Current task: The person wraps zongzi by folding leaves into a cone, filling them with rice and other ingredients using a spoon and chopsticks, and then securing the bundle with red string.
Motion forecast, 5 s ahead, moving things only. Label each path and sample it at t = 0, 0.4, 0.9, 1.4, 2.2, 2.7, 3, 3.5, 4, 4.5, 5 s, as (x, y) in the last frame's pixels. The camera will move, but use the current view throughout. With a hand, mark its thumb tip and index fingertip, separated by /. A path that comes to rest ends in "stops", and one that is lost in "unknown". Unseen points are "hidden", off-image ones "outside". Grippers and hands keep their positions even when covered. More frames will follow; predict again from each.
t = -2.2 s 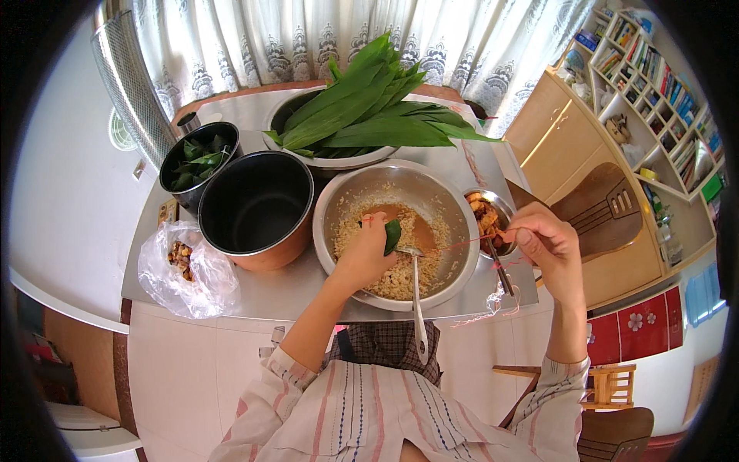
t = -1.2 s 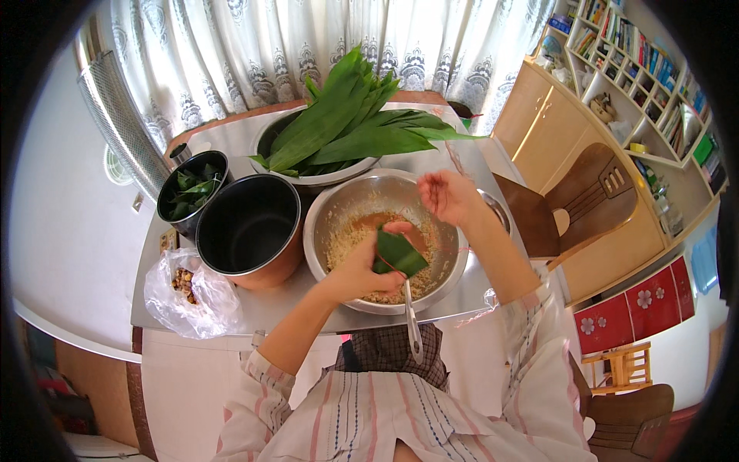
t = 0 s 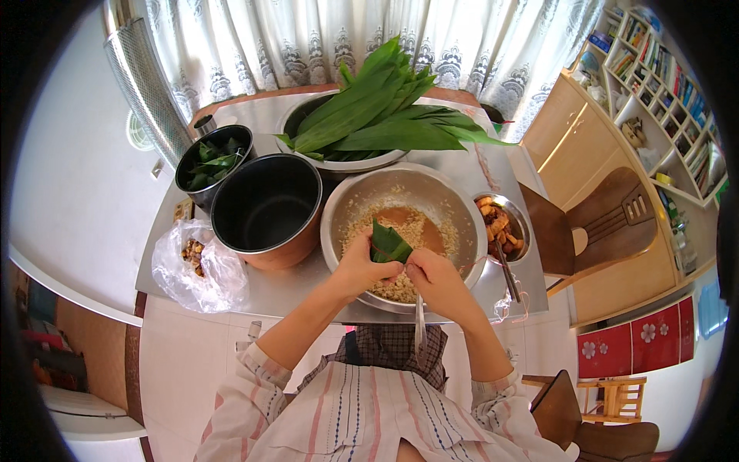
green leaf-wrapped zongzi: (389, 245) (405, 251) (405, 244) (415, 244) (421, 276) (388, 240) (388, 247) (387, 253) (374, 260) (378, 263) (369, 261)
length of red string: (406, 264) (416, 270) (415, 264) (419, 263) (434, 246) (419, 250) (422, 255) (419, 244) (391, 272) (388, 280) (390, 289)
left hand: (405, 267)/(398, 241) (414, 274)/(402, 235) (412, 263)/(402, 224) (416, 261)/(409, 225) (419, 298)/(434, 254) (397, 265)/(403, 230) (393, 271)/(399, 245) (385, 271)/(403, 256) (362, 270)/(393, 254) (362, 274)/(392, 261) (360, 277)/(385, 258)
right hand: (410, 265)/(412, 266) (422, 268)/(422, 273) (420, 264)/(423, 266) (421, 277)/(425, 277) (439, 231)/(441, 241) (453, 206)/(454, 228) (451, 218)/(452, 237) (442, 209)/(438, 218) (465, 231)/(477, 222) (393, 293)/(402, 283) (396, 298)/(406, 292)

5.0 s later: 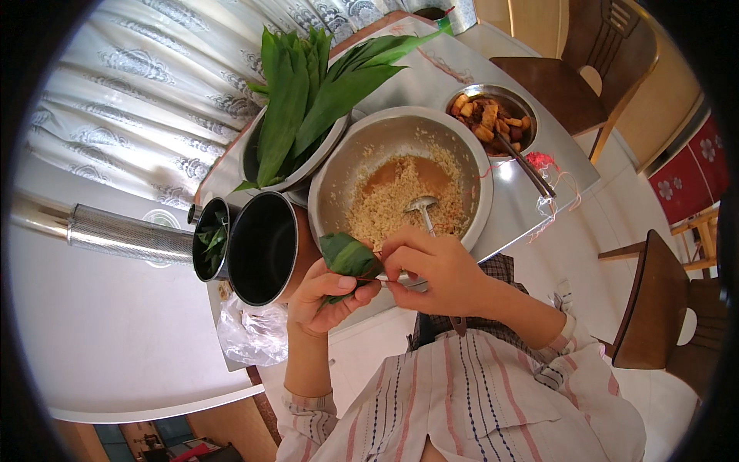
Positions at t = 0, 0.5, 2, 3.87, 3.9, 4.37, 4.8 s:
green leaf-wrapped zongzi: (349, 259) (347, 265) (370, 278) (365, 244) (365, 243) (368, 249) (368, 256)
length of red string: (379, 278) (405, 270) (375, 251) (426, 198) (418, 193) (464, 215) (457, 217)
left hand: (343, 284)/(368, 243) (363, 301)/(367, 251) (373, 291)/(372, 254) (387, 259)/(350, 251) (387, 256)/(350, 248) (394, 254)/(361, 253) (394, 259)/(363, 265)
right hand: (392, 282)/(395, 272) (428, 259)/(425, 261) (378, 249)/(380, 254) (402, 283)/(389, 275) (389, 276)/(375, 267) (433, 309)/(422, 315) (425, 311)/(409, 323)

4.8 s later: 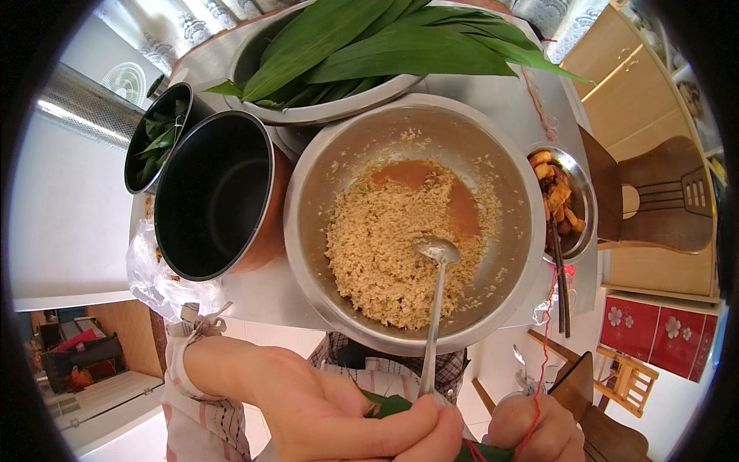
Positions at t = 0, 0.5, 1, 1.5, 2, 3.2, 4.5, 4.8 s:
green leaf-wrapped zongzi: (418, 427) (414, 430) (412, 400) (405, 431) (394, 425) (397, 436) (382, 452) (398, 443)
length of red string: (536, 413) (529, 419) (461, 394) (458, 414) (506, 415) (520, 431) (545, 410) (551, 386)
left hand: (450, 443)/outside (443, 443)/outside (444, 389)/(471, 437) (462, 449)/(484, 446) outside (457, 453)/outside outside outside/(432, 436)
right hand: outside outside (440, 444)/(460, 428) outside outside outside outside outside/(556, 449)

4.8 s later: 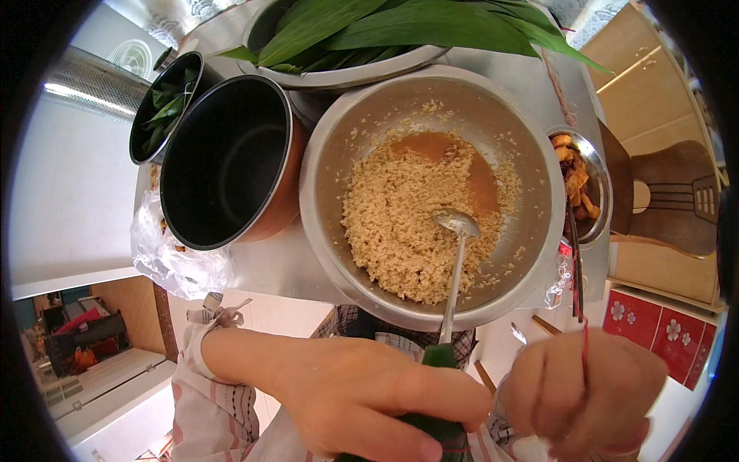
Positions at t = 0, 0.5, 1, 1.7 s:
green leaf-wrapped zongzi: (430, 425) (391, 440) (370, 403) (369, 332)
length of red string: (584, 364) (490, 393) (454, 354) (423, 311)
left hand: outside/(465, 417) outside/(419, 424) (388, 442)/(398, 365) (381, 416)/(403, 288)
right hand: (622, 443)/(583, 431) (665, 373)/(613, 375) (552, 376)/(557, 333) (523, 348)/(498, 337)

